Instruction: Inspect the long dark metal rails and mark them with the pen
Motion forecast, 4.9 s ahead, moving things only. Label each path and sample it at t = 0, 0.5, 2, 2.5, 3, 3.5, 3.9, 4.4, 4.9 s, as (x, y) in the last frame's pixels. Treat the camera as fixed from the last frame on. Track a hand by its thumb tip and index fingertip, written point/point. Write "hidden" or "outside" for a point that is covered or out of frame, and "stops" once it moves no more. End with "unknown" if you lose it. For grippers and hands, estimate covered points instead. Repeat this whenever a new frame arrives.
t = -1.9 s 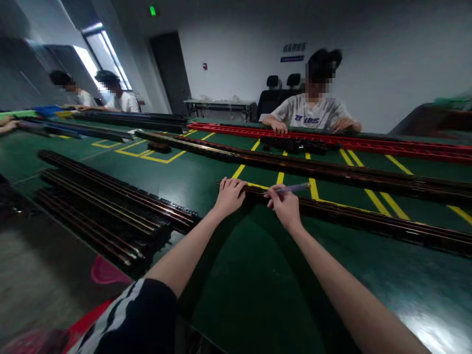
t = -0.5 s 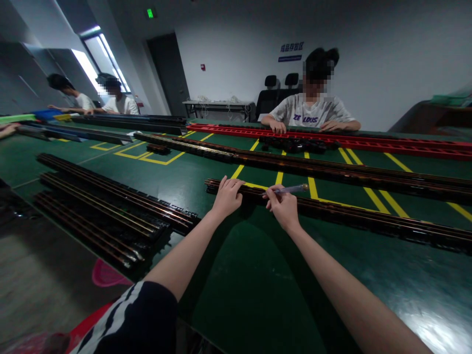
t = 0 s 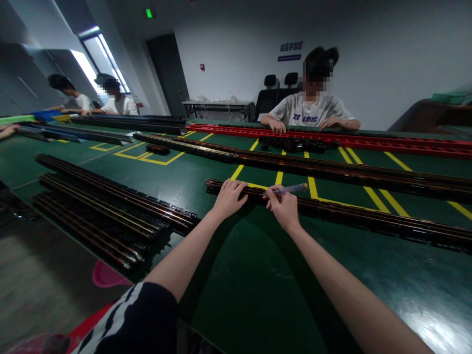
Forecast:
left hand: (245, 195)/(248, 185) (245, 194)/(248, 186) (245, 193)/(248, 185) (243, 193)/(249, 185) (236, 192)/(247, 184) (233, 193)/(245, 185) (237, 193)/(249, 185) (246, 195)/(250, 185) (248, 196)/(250, 186)

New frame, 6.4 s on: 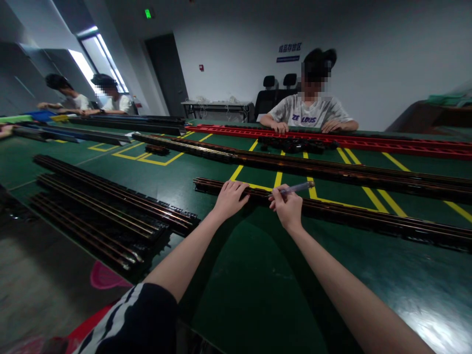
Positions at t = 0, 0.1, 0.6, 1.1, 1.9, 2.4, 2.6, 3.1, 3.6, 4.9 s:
left hand: (248, 195)/(249, 187) (247, 195)/(248, 187) (248, 195)/(249, 187) (247, 195)/(249, 187) (247, 195)/(248, 186) (243, 193)/(249, 186) (241, 193)/(249, 186) (235, 193)/(247, 186) (234, 193)/(246, 185) (248, 196)/(248, 186)

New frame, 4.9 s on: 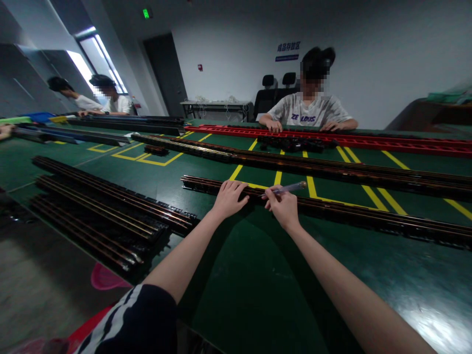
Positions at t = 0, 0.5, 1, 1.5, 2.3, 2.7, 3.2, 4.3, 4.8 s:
grey marker pen: (285, 190) (291, 188) (293, 189) (294, 188) (294, 189) (293, 188) (289, 189) (290, 189) (296, 194)
long dark metal rail: (327, 210) (327, 210) (327, 210) (327, 210) (327, 210) (327, 210) (325, 210) (332, 211) (339, 213)
right hand: (264, 186)/(265, 196) (269, 184)/(270, 194) (272, 185)/(272, 194) (274, 184)/(273, 193) (274, 184)/(274, 193) (273, 184)/(272, 193) (267, 185)/(268, 194) (269, 187)/(270, 195) (273, 191)/(273, 196)

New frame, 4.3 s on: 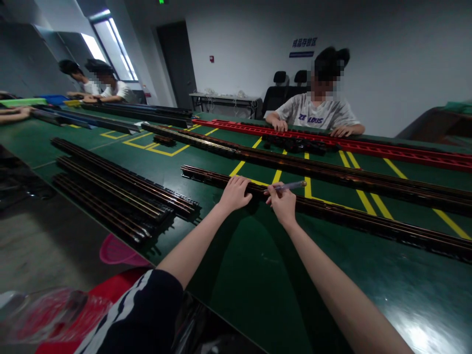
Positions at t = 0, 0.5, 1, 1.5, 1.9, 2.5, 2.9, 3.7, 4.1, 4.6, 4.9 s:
grey marker pen: (286, 187) (291, 192) (292, 194) (295, 192) (298, 192) (298, 192) (299, 192) (302, 192) (306, 196) (311, 199) (315, 199)
long dark metal rail: (323, 210) (330, 213) (334, 214) (333, 213) (333, 213) (333, 214) (333, 213) (334, 214) (336, 215) stops
left hand: (248, 193)/(251, 184) (254, 190)/(252, 185) (253, 190)/(253, 183) (252, 191)/(259, 185) (253, 190)/(259, 186) (254, 190)/(258, 186) (253, 191)/(259, 185) (264, 196)/(264, 186) (268, 197)/(264, 187) stops
right hand: (267, 183)/(267, 190) (269, 187)/(270, 192) (272, 189)/(271, 195) (275, 187)/(273, 194) (277, 187)/(275, 194) (278, 187)/(276, 194) (279, 187)/(277, 194) (283, 187)/(280, 194) (287, 190)/(283, 197) (290, 193)/(288, 201) (294, 193)/(291, 202)

